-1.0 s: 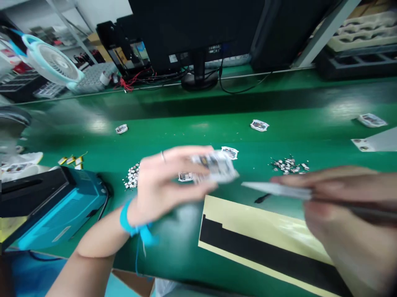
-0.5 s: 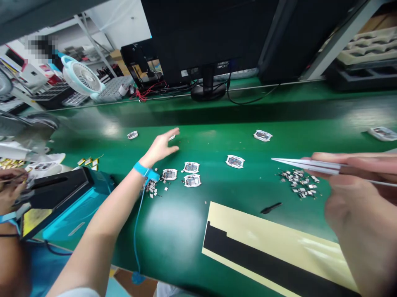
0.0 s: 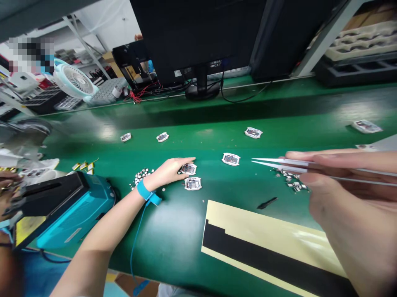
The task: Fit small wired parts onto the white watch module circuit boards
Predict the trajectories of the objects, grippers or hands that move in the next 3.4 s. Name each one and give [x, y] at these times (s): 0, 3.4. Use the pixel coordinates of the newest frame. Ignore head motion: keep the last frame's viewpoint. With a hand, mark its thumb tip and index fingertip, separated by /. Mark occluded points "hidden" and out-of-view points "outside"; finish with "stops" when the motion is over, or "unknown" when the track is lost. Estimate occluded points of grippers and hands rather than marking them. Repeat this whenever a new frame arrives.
white watch module: [189, 169] [243, 219]
left hand: [191, 174]/[197, 157] [258, 260]/[233, 231]

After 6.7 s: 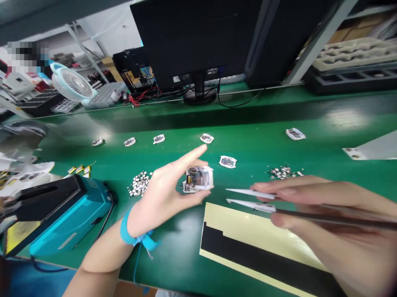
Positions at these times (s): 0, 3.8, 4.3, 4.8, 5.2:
metal tweezers with white tips: [298, 210] [288, 194] [233, 140] [176, 132] [236, 180]
white watch module: [198, 179] [209, 187] [156, 136] stops
white watch module: [190, 186] [190, 186] [190, 186] [189, 183] [176, 175]
white watch module: [207, 138] [207, 138] [207, 138] [178, 138] [234, 185]
left hand: [202, 189]/[203, 146] [208, 197]/[199, 188] [161, 131]/[160, 128] [188, 187]/[193, 175] [172, 165]/[176, 156]
right hand: [264, 215]/[282, 204] [267, 196]/[279, 189] [223, 150]/[228, 148] [180, 141]/[182, 136] [238, 191]/[241, 184]

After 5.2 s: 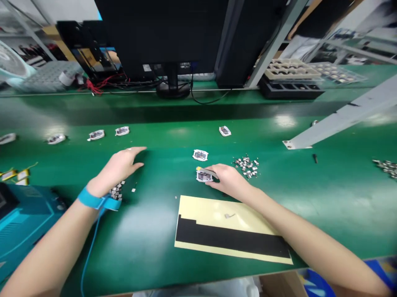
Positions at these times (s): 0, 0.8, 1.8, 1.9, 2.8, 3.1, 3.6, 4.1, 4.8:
metal tweezers with white tips: [208, 172] [285, 171] stops
small black pry tool: [229, 191] [229, 191] [218, 186] [217, 185] [220, 178] [222, 178] stops
white watch module: [149, 172] [126, 161] stops
white watch module: [204, 176] [208, 174] [204, 175] [206, 178] [211, 182] [213, 184] stops
left hand: [144, 161]/[148, 151] [207, 190]/[212, 189] [206, 194]/[208, 194] [206, 197]/[209, 196] [211, 185]/[210, 186] [212, 186]/[212, 187] stops
right hand: [209, 181]/[212, 175] [251, 181]/[251, 174] [210, 176]/[211, 179] [213, 179]/[215, 183] [212, 193]/[210, 177] [213, 193]/[212, 179] stops

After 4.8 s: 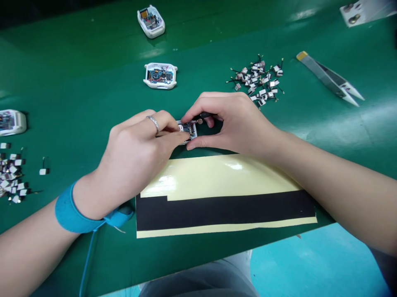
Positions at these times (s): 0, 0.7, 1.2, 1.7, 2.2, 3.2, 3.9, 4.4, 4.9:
small black pry tool: [207, 116] [192, 122] [182, 124] [213, 68] hidden hidden hidden hidden hidden
white watch module: [187, 131] [186, 131] [183, 131] [181, 129] [172, 130] [154, 119] [152, 121] [165, 133] [170, 141]
left hand: [184, 138]/[184, 138] [174, 135]/[183, 139] [173, 136]/[177, 143] [174, 144]/[183, 126] [169, 142]/[178, 79] unknown
right hand: [187, 148]/[185, 126] [196, 131]/[191, 127] [191, 126]/[187, 132] [214, 84]/[219, 82] [179, 128]/[183, 131] unknown

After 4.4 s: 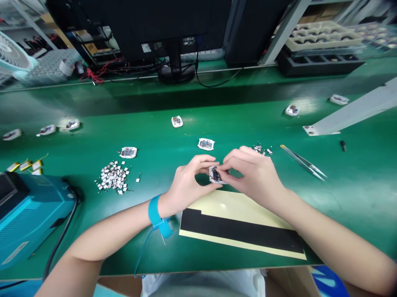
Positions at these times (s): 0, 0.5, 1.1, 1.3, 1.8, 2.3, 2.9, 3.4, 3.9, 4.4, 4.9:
white watch module: [218, 175] [223, 179] [224, 181] [221, 182] [191, 176] [189, 187] [156, 159] stops
white watch module: [177, 121] [177, 121] [177, 121] [177, 121] [177, 121] [177, 121] [150, 123] [183, 96] [264, 167] [236, 171] [237, 168]
left hand: [222, 186]/[216, 161] [225, 192]/[216, 162] [228, 198]/[213, 162] [225, 198]/[213, 164] [192, 193]/[176, 164] [185, 205]/[169, 176] [156, 163]/[153, 152] [209, 161]/[216, 164] [250, 160]/[246, 160] [215, 167]/[218, 168] [226, 177]/[228, 177]
right hand: [219, 167]/[223, 171] [225, 171]/[224, 172] [231, 169]/[227, 173] [224, 173]/[228, 177] [188, 172]/[193, 175] [180, 179]/[190, 183] [165, 123]/[149, 123] [188, 108]/[189, 101] [262, 174]/[259, 165] [234, 172]/[228, 169] [235, 170]/[233, 173]

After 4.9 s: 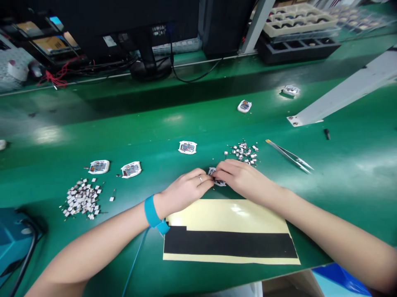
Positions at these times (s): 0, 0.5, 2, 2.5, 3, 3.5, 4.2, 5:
small black pry tool: hidden hidden hidden hidden hidden hidden [221, 178] [232, 160]
white watch module: [218, 177] [215, 178] [203, 173] [202, 171] [203, 172] [205, 173] [212, 173] [203, 168]
left hand: [209, 185]/[212, 184] [207, 182]/[209, 182] [210, 181]/[212, 178] [209, 181]/[213, 180] [211, 181]/[214, 181] [212, 181]/[213, 179] [206, 180]/[208, 181] [204, 186]/[214, 164]
right hand: [219, 176]/[217, 178] [220, 183]/[218, 167] [213, 184]/[209, 169] [214, 183]/[209, 169] [214, 183]/[210, 170] [229, 166]/[220, 162] [219, 179]/[218, 180] [230, 161]/[230, 163]

